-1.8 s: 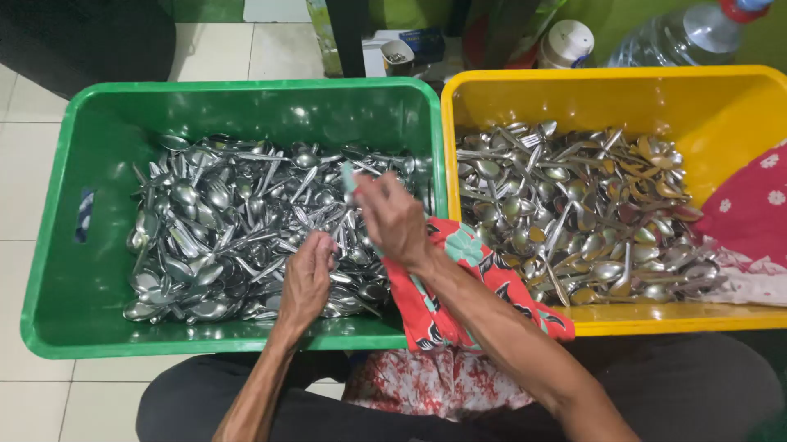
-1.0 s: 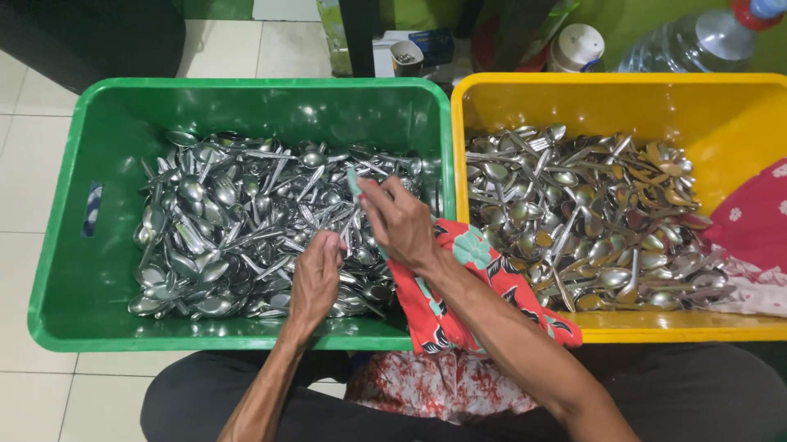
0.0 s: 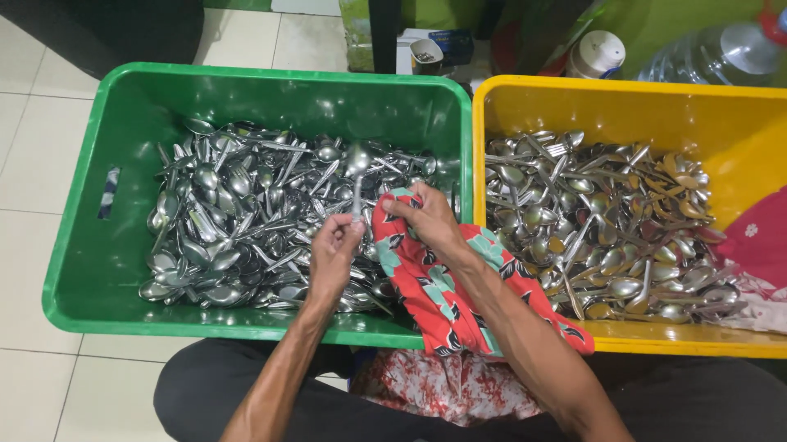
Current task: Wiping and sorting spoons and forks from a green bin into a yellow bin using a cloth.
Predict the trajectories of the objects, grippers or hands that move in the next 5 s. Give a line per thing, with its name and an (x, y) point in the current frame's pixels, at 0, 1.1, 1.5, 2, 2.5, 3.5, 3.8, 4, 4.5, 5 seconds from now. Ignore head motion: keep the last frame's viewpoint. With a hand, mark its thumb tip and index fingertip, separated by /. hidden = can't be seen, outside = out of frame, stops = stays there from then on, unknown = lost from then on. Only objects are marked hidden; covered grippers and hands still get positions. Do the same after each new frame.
red floral cloth: (461, 282) (451, 285) (451, 286) (452, 297) (456, 287) (479, 285) (464, 277) (461, 268) (463, 290) (473, 303)
steel spoon: (358, 182) (398, 187) (396, 189) (386, 198) (466, 129) (413, 241) (415, 280) (436, 282) (430, 239) (424, 233)
left hand: (355, 229)/(357, 223) (374, 232)/(389, 230) (374, 233)/(384, 233) (393, 236)/(398, 249) (379, 237)/(383, 263) (400, 229)/(405, 229) (388, 218)/(394, 223) (375, 211)/(382, 213) (374, 228)/(383, 196) (405, 266)/(413, 270)
right hand: (385, 207)/(402, 208) (392, 197)/(398, 187) (387, 199)/(392, 183) (389, 188)/(390, 201) (489, 119)/(482, 129) (418, 258)/(413, 250) (427, 282)/(427, 281) (461, 307)/(452, 296) (467, 248)/(454, 240) (421, 208)/(421, 200)

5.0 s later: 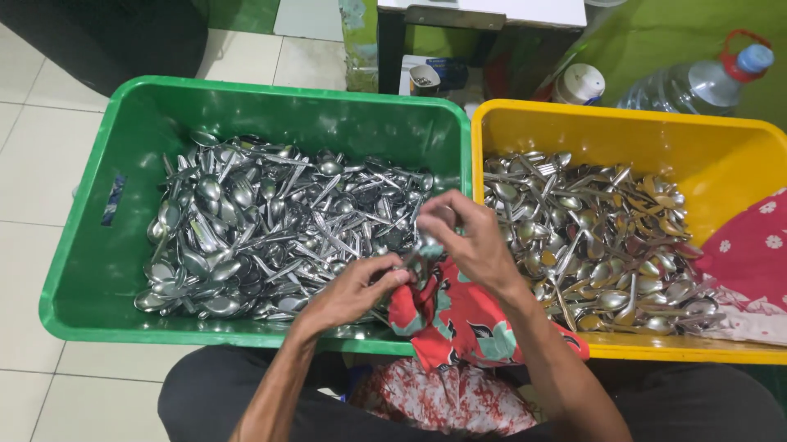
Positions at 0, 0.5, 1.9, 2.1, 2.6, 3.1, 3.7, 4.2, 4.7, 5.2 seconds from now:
red floral cloth: (467, 313) (439, 301) (445, 304) (450, 305) (470, 301) (471, 290) (470, 294) (467, 291) (468, 296) (453, 291)
steel spoon: (421, 246) (347, 183) (348, 190) (337, 186) (378, 210) (375, 224) (383, 239) (372, 229) (378, 226) (378, 210)
left hand: (402, 277)/(409, 281) (354, 218)/(371, 221) (389, 238)/(369, 240) (352, 218)/(372, 228) (366, 243)/(381, 255) (354, 244)/(368, 253) (371, 253)/(379, 262) (343, 241)/(362, 243) (366, 251)/(374, 257) (371, 245)/(383, 255)
right hand: (419, 222)/(419, 214) (394, 236)/(385, 241) (405, 244)/(393, 207) (394, 236)/(390, 226) (372, 223)/(373, 215) (418, 185)/(420, 185) (396, 195)/(384, 193) (409, 195)/(407, 188) (388, 196)/(395, 199) (401, 186)/(386, 188)

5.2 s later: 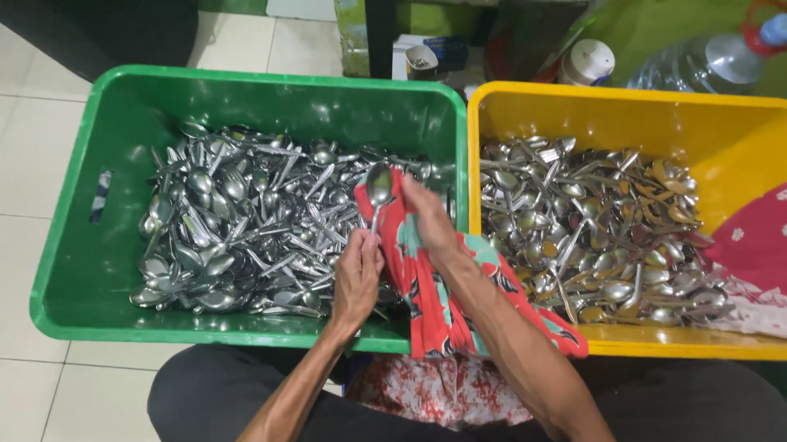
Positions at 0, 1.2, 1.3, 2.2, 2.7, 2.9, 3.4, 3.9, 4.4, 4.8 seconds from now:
red floral cloth: (455, 285) (453, 303) (452, 305) (467, 295) (469, 301) (470, 304) (460, 300) (462, 310) (478, 301) (480, 302)
steel spoon: (378, 203) (333, 236) (319, 233) (333, 197) (363, 219) (354, 220) (340, 206) (382, 219) hidden hidden
left hand: (371, 238)/(383, 248) (313, 204)/(336, 226) (289, 198)/(317, 215) (328, 215)/(351, 214) (347, 240)/(371, 244) (347, 244)/(357, 237) (334, 235)/(348, 224) (391, 205)/(385, 184) (434, 295)/(430, 294) (423, 309)/(424, 317)
right hand: (400, 178)/(386, 180) (345, 251)/(352, 266) (342, 259)/(350, 270) (384, 203)/(384, 191) (381, 197)/(384, 201) (381, 207)/(373, 205) (384, 214)/(387, 217) (378, 228)/(380, 222) (489, 225)/(508, 215) (538, 257)/(508, 222)

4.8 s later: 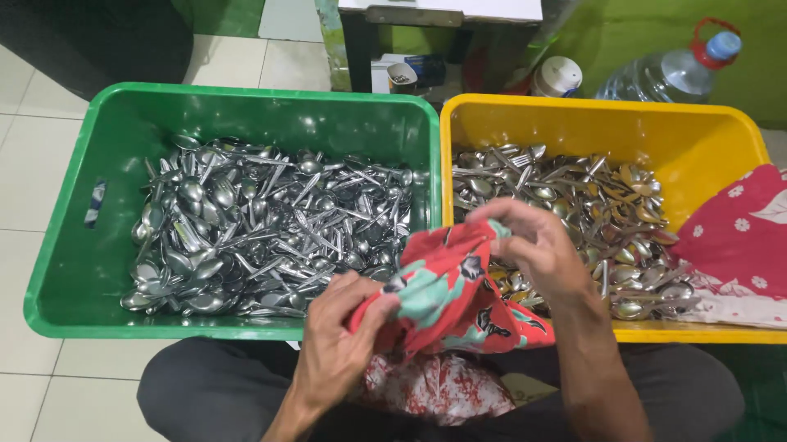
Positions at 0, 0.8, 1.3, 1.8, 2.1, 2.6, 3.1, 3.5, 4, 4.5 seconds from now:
red floral cloth: (449, 295) (480, 377) (488, 380) (476, 340) (488, 349) (617, 411) (634, 330) (443, 262) (434, 269) (429, 270)
left hand: (393, 300)/(395, 309) (467, 403)/(482, 416) (452, 381)/(493, 346) (432, 270)/(429, 252) (476, 382)/(486, 348) outside/(635, 423) (526, 410)/(545, 370) (412, 321)/(403, 321) (277, 177)/(277, 171) (276, 167)/(274, 165)
right hand: (504, 253)/(475, 221) outside/(554, 427) outside/(540, 394) (539, 371)/(531, 374) (509, 365)/(506, 353) outside (484, 385)/(466, 354) (405, 163)/(397, 158) (385, 173)/(383, 170) (385, 176)/(384, 171)

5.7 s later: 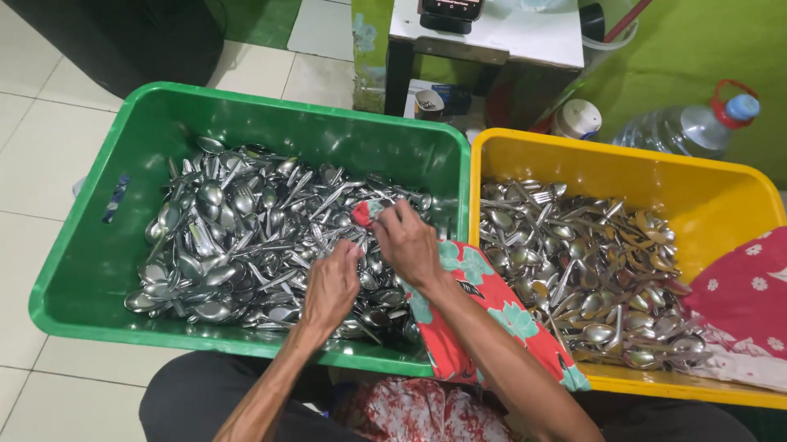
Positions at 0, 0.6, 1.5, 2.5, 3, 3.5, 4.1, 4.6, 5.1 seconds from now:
red floral cloth: (486, 313) (481, 310) (479, 307) (476, 308) (477, 309) (476, 309) (476, 317) (461, 310) (459, 314)
steel spoon: (362, 236) (365, 236) (369, 229) (379, 231) (367, 222) (379, 234) (366, 233) (340, 243) (339, 229)
left hand: (351, 251)/(361, 258) (351, 253)/(363, 260) (340, 248)/(354, 254) (355, 250)/(358, 269) (352, 247)/(347, 259) (356, 252)/(360, 269) (349, 251)/(360, 259) (349, 261)/(337, 269) (349, 225)/(344, 243)
right hand: (378, 224)/(382, 221) (380, 220)/(385, 218) (404, 202)/(403, 196) (402, 204)/(392, 201) (409, 204)/(406, 199) (410, 197)/(403, 193) (389, 210)/(385, 207) (405, 212)/(399, 215) (377, 244)/(371, 252)

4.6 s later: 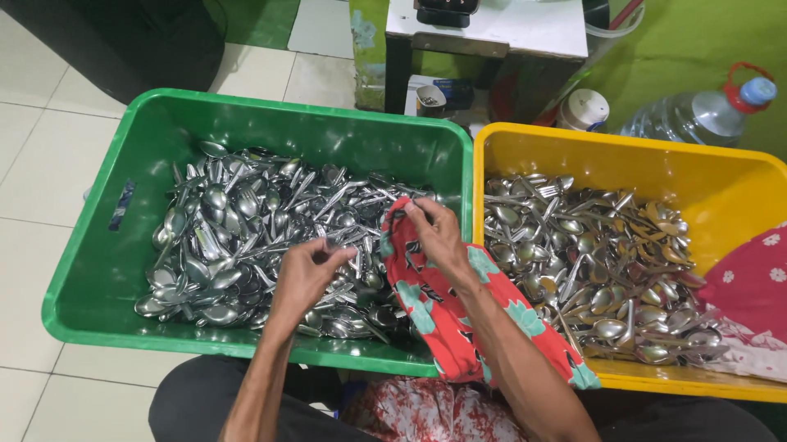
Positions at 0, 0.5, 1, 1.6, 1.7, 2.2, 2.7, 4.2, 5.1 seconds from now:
steel spoon: (344, 242) (343, 228) (399, 226) (416, 227) (416, 227) (404, 230) (317, 218) (318, 232) (333, 217)
left hand: (353, 260)/(341, 268) (353, 224)/(348, 242) (359, 209)/(383, 223) (403, 257)/(413, 290) (402, 260)/(415, 284) (410, 260)/(395, 250) (327, 228)/(330, 232) (288, 201)/(304, 212) (350, 231)/(364, 224)
right hand: (408, 209)/(402, 212) (381, 242)/(375, 250) (398, 210)/(403, 197) (420, 197)/(420, 201) (420, 196)/(420, 201) (417, 203)/(416, 206) (425, 202)/(430, 201) (364, 269)/(359, 265) (370, 249)/(368, 241)

